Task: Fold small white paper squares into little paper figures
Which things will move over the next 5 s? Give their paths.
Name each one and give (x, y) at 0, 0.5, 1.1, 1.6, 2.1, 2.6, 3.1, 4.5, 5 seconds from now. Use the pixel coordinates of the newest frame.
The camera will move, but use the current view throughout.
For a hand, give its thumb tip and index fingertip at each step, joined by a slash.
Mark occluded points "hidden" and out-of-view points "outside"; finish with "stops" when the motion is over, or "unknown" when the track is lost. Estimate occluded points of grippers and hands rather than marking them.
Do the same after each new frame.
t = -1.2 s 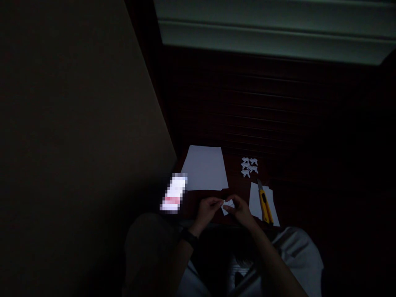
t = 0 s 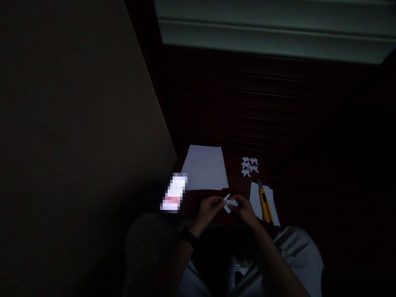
small folded white paper: (229, 203) (228, 203) (226, 203) (226, 205) (224, 203) (222, 199) stops

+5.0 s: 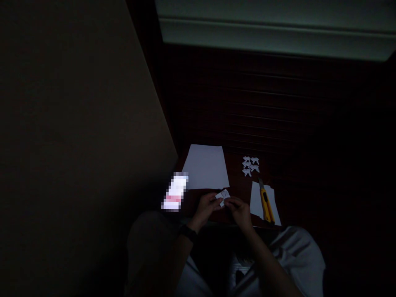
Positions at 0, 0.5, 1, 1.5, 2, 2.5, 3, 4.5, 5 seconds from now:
left hand: (222, 200)/(223, 197) (225, 205)/(225, 196) (223, 200)/(223, 198) (223, 200)/(222, 198) (224, 202)/(224, 197) (224, 202)/(225, 197) (226, 205)/(225, 198) (223, 200)/(224, 198) (226, 208)/(225, 199)

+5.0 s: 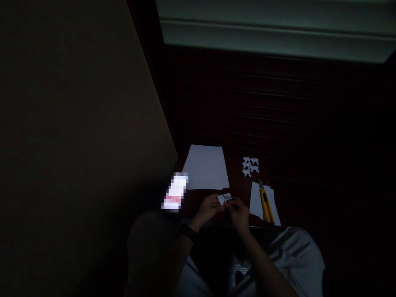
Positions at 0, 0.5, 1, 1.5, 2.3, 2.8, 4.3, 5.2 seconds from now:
right hand: (228, 203)/(227, 204) (229, 203)/(233, 195) (229, 208)/(229, 199) (228, 204)/(232, 196) stops

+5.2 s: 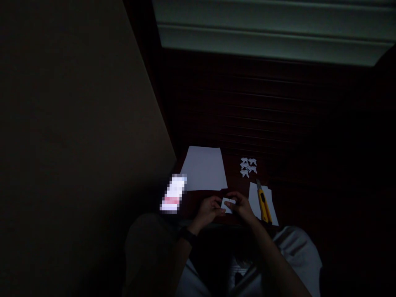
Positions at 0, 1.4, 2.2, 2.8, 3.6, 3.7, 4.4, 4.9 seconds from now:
small folded white paper: (228, 205) (226, 211) (225, 202) (224, 203) (222, 197) stops
left hand: (226, 211)/(223, 203) (228, 212)/(227, 213) (225, 205)/(224, 205) (221, 201)/(222, 200) (219, 198)/(220, 199) (219, 198)/(220, 199) (222, 204)/(221, 197) (221, 202)/(220, 196)

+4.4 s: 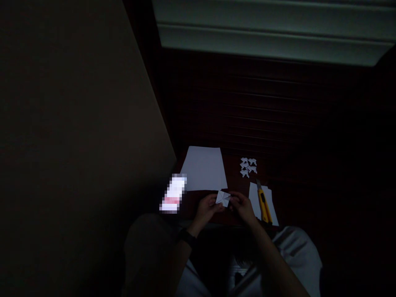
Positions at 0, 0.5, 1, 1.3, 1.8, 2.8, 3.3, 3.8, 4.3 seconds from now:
small folded white paper: (223, 199) (223, 196) (225, 201) (227, 207) (226, 203) (225, 206) (224, 201) (226, 202) (227, 202)
right hand: (232, 198)/(229, 194) (232, 199)/(230, 197) (231, 199)/(229, 190) (228, 205)/(225, 197) (231, 201)/(229, 196) (232, 202)/(229, 203) (230, 202)/(228, 200) (229, 206)/(228, 200) (230, 206)/(228, 202)

